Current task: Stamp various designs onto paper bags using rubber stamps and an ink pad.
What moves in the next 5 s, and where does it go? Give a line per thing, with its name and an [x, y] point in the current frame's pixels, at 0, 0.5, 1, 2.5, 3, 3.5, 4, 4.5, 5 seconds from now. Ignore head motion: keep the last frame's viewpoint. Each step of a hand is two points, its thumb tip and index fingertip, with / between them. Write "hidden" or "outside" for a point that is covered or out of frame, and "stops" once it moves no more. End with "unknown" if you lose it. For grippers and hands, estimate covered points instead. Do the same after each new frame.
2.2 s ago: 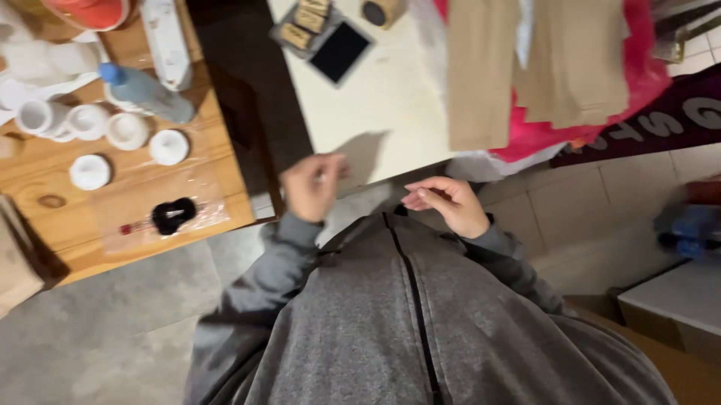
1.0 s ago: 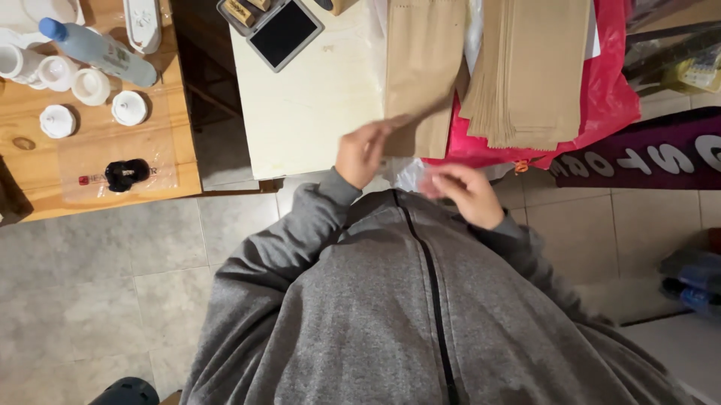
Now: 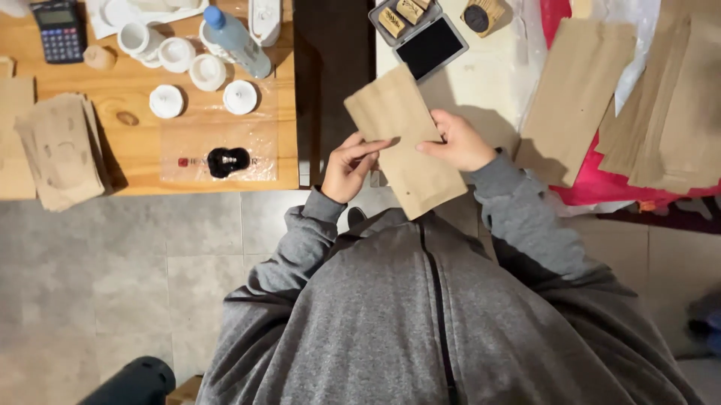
brown paper bag: [406, 142] [404, 115] [395, 110] [386, 112] [391, 120] [376, 116] [388, 121] [391, 120] [395, 123]
small wooden rubber stamp: [391, 21] [391, 21] [417, 11] [443, 57] [415, 27] [373, 83] [369, 9] [376, 20] [376, 20]
small wooden rubber stamp: [409, 10] [409, 10] [409, 10] [409, 10] [409, 10] [409, 10] [409, 10] [383, 1] [403, 36]
left hand: [378, 153]/[388, 141] [386, 136]/[385, 120] [392, 137]/[377, 113] [388, 141]/[375, 114] [395, 152]/[380, 119] [398, 150]/[377, 114] [395, 153]/[377, 115] [397, 150]/[342, 109] [403, 154]/[347, 113]
right hand: [417, 150]/[417, 120] [421, 19]/[426, 10] [433, 28]/[433, 10] [462, 58]/[465, 44] [427, 33]/[428, 28] [384, 90]/[381, 91] [383, 18]/[377, 12] [406, 7]/[409, 1] [421, 46]/[418, 43]

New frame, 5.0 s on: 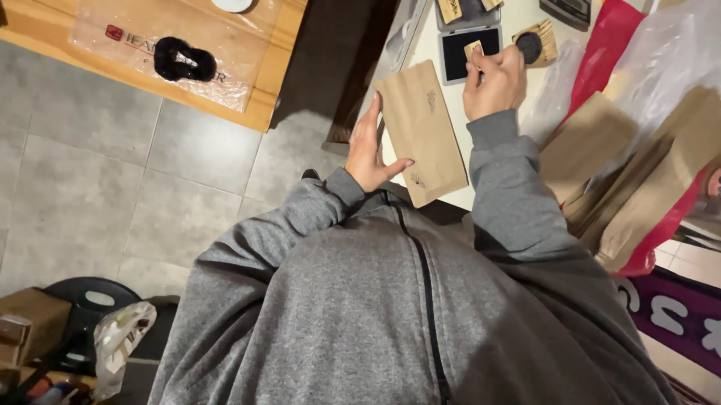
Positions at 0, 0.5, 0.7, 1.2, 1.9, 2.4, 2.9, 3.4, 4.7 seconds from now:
brown paper bag: [421, 133] [416, 131] [417, 130] [415, 143] [411, 131] [412, 136] [408, 140] [408, 138] [415, 131]
small wooden rubber stamp: [474, 52] [406, 129] [394, 135] [479, 53] [446, 150] [483, 100] [454, 8] stops
small wooden rubber stamp: [491, 3] hidden hidden hidden hidden hidden outside [477, 47] [402, 158]
left hand: [410, 163]/[376, 98] [414, 166]/[381, 94] [412, 164]/[379, 93] [407, 167]/[374, 102] [407, 163]/[372, 99] [406, 162]/[373, 99] [401, 167]/[369, 102] [402, 169]/[369, 102] [369, 104]/[371, 93]
right hand: [474, 65]/[473, 62] [409, 141]/[412, 127] [391, 141]/[392, 143] [481, 71]/[486, 55] [443, 163]/[450, 154] [484, 114]/[494, 110] [488, 2]/outside [476, 61]/[482, 51] [402, 170]/[405, 166]

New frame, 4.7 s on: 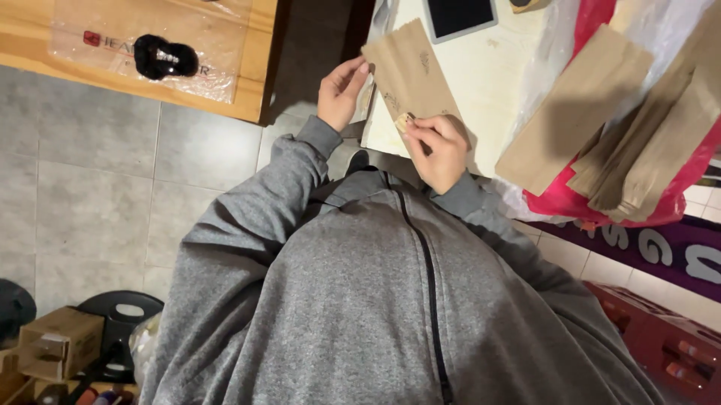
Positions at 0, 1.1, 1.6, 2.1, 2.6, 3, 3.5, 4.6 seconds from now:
brown paper bag: [415, 90] [411, 88] [411, 88] [411, 88] [410, 82] [412, 89] [408, 95] [451, 59]
small wooden rubber stamp: [404, 123] outside stops
large square wooden stamp with round rubber face: outside outside outside outside [435, 75] [431, 97] [425, 105] outside
left hand: [364, 72]/[365, 61] [313, 118]/[319, 118] [326, 116]/[333, 116] [324, 120]/[329, 120] [387, 66]/[385, 56] [410, 94]/[406, 88] [403, 102]/[398, 95] [386, 79]/[372, 14]
right hand: [406, 134]/[409, 129] [527, 7]/outside [445, 23]/[453, 8] [451, 4]/outside [426, 86]/[441, 61] [410, 115]/[424, 90] [404, 122]/[418, 99] [477, 80]/[475, 68]

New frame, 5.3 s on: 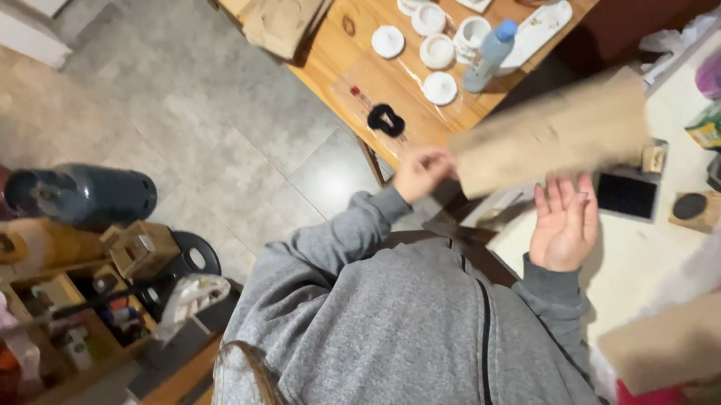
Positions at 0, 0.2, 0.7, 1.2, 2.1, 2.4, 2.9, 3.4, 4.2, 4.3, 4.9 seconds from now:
brown paper bag: [550, 133] [371, 19] outside stops
brown paper bag: [667, 347] [667, 347] [667, 347] [667, 347] [701, 323] [683, 318] [601, 262] [589, 244] [584, 234] [582, 233] [562, 222]
small wooden rubber stamp: [653, 159] [653, 159] [653, 159] [653, 159] [653, 159] [653, 159] [653, 159] [653, 159] outside [717, 204] [635, 221]
left hand: [449, 164]/[454, 160] [320, 76]/[321, 70] [295, 58]/[285, 58] [557, 232]/[560, 235] [623, 360]/[649, 349] [627, 301]/[634, 303] [582, 252]/[599, 204] [569, 249]/[577, 211] [561, 268]/[575, 207] [558, 267]/[584, 217] [548, 272]/[572, 218]
right hand: [583, 198]/[581, 173] [601, 212]/[616, 188] [635, 316]/[661, 305] [577, 328]/[579, 319] [594, 394]/[591, 382] [686, 385]/[708, 362] [595, 283]/[622, 262] outside [655, 201]/[651, 199] [655, 198]/[653, 204] [585, 218]/[585, 213]

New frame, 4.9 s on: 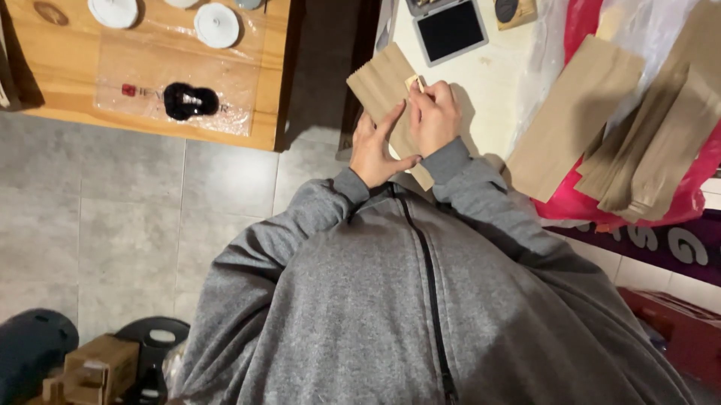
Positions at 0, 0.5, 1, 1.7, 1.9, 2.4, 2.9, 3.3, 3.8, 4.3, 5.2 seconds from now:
small wooden rubber stamp: outside outside outside outside outside [450, 19] [448, 33] [378, 116] [454, 20] [455, 25] [466, 25]
small wooden rubber stamp: [416, 84] [451, 18] [405, 125] outside outside outside stops
left hand: [420, 161]/[402, 101] [421, 167]/[394, 99] [418, 170]/[393, 102] [417, 171]/[394, 103] [415, 170]/[392, 104] [416, 170]/[392, 102] [418, 172]/[371, 101] [421, 170]/[350, 99] [418, 168]/[358, 101] stops
right hand: [410, 93]/[408, 88] [456, 35]/[452, 28] [411, 130]/[418, 136] outside outside [461, 28]/[460, 18] [456, 44]/[456, 38] [389, 123]/[383, 120] [460, 30]/[464, 16] [461, 36]/[464, 21] [474, 41]/[481, 23]

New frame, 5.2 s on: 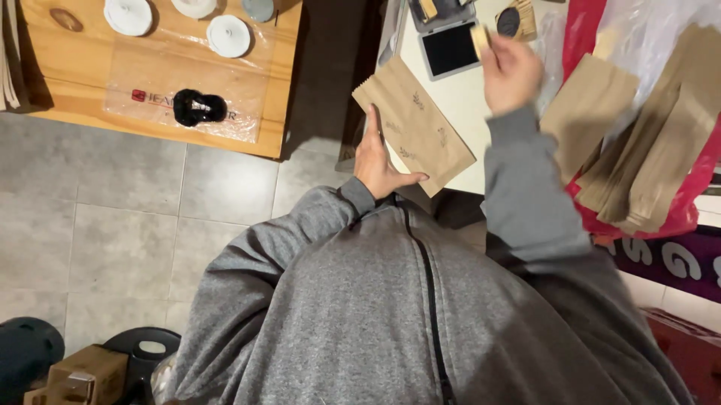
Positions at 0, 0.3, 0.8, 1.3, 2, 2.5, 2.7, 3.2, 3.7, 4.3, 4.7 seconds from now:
small wooden rubber stamp: [428, 8] [428, 8] [423, 7] [461, 38] [450, 164] [461, 134] [464, 47] [433, 15] stops
small wooden rubber stamp: [480, 39] outside hidden hidden hidden hidden [458, 10] stops
large square wooden stamp with round rubber face: [516, 21] [516, 21] [516, 21] [516, 21] [516, 21] [516, 21] [516, 21] [520, 28] [465, 47] [461, 45] [438, 132]
left hand: [425, 176]/[369, 109] [423, 176]/[366, 106] [425, 178]/[370, 108] [425, 175]/[366, 108] [416, 160]/[357, 105] [419, 162]/[354, 103] [414, 164]/[371, 110] stops
right hand: [484, 55]/[493, 38] outside [429, 15]/[435, 6] [464, 49]/[465, 44] [454, 172]/[454, 164] [469, 136]/[477, 132] [470, 60]/[476, 45] [525, 40]/[553, 21] [451, 70]/[464, 56] [450, 56]/[465, 45] [424, 145]/[436, 127]

